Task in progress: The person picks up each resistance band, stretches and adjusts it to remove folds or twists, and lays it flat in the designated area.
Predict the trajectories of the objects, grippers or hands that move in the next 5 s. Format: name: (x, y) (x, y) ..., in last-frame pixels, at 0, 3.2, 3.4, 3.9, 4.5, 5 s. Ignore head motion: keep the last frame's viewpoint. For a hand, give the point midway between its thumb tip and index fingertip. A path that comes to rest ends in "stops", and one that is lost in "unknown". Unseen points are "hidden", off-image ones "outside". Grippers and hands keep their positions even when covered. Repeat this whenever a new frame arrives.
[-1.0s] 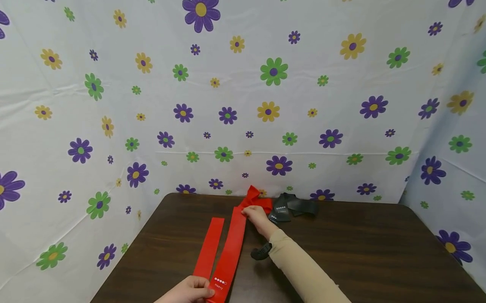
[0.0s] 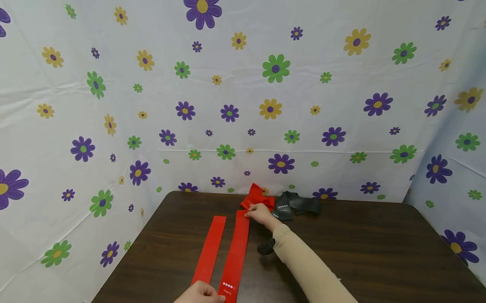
red resistance band: (257, 198) (257, 198) (257, 198) (252, 207) (256, 204) (256, 203)
left hand: outside outside (225, 295) (233, 244) (246, 217) (245, 217)
right hand: (245, 217) (249, 223) (253, 219) (262, 215) stops

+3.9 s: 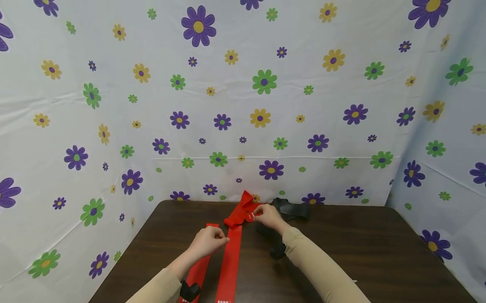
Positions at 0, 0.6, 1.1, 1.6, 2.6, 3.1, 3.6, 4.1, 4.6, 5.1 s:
red resistance band: (243, 210) (247, 207) (247, 207) (246, 208) (246, 202) (244, 203) (247, 205) (246, 206) (248, 200) (256, 203)
left hand: (225, 246) (238, 221) (237, 221) (235, 223) (241, 208) (236, 209) (237, 204) (236, 203) (231, 204) (233, 209)
right hand: (254, 219) (254, 218) (253, 219) (248, 221) (245, 209) (240, 214) (243, 218) (248, 209) (260, 198) (281, 196)

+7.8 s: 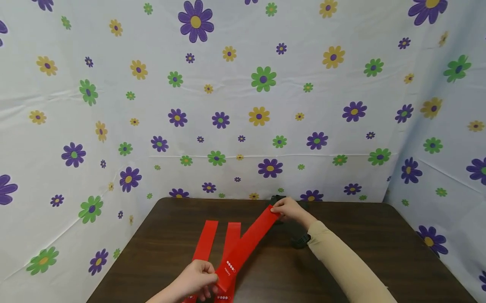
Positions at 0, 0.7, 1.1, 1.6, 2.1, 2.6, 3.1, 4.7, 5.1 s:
red resistance band: (249, 242) (253, 256) (253, 262) (254, 259) (255, 257) (255, 255) stops
left hand: (216, 285) outside unknown
right hand: (272, 213) (258, 226) (256, 233) (256, 229) (257, 227) (259, 223) (259, 225) (256, 226) (259, 220)

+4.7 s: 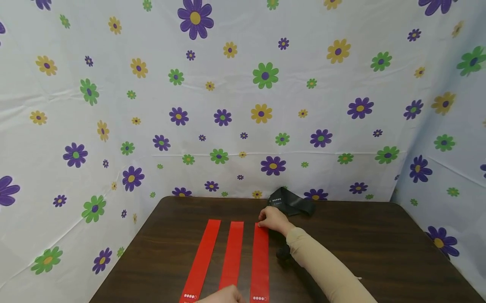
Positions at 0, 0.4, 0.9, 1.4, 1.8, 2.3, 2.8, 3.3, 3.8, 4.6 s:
right hand: (258, 225) (261, 220) (282, 217) (295, 216) (298, 214) (300, 213) (286, 214) (282, 219) (279, 211) (278, 207)

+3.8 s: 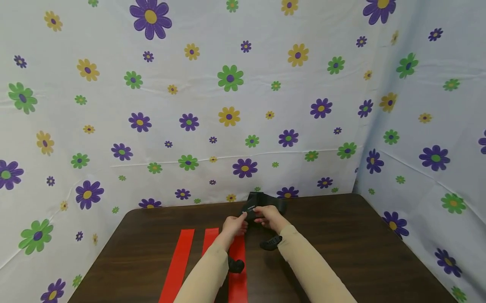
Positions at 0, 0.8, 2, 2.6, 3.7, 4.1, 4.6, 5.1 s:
black resistance band: (257, 201) (255, 207) (257, 222) (257, 218) (257, 216) (259, 218) (261, 224) (265, 239)
left hand: (246, 221) (244, 221) (237, 242) (228, 239) (227, 242) (232, 254) (241, 269) (256, 292)
right hand: (253, 213) (252, 209) (269, 200) (280, 194) (279, 188) (280, 185) (278, 185) (273, 192)

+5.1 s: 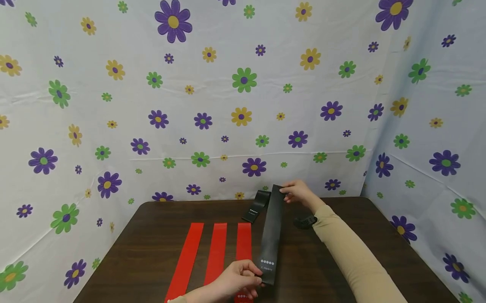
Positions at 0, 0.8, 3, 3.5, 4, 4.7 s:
black resistance band: (272, 232) (275, 245) (273, 254) stops
left hand: (262, 282) (273, 300) unknown
right hand: (281, 191) (274, 203) (269, 221) (270, 222) (270, 221) (272, 212)

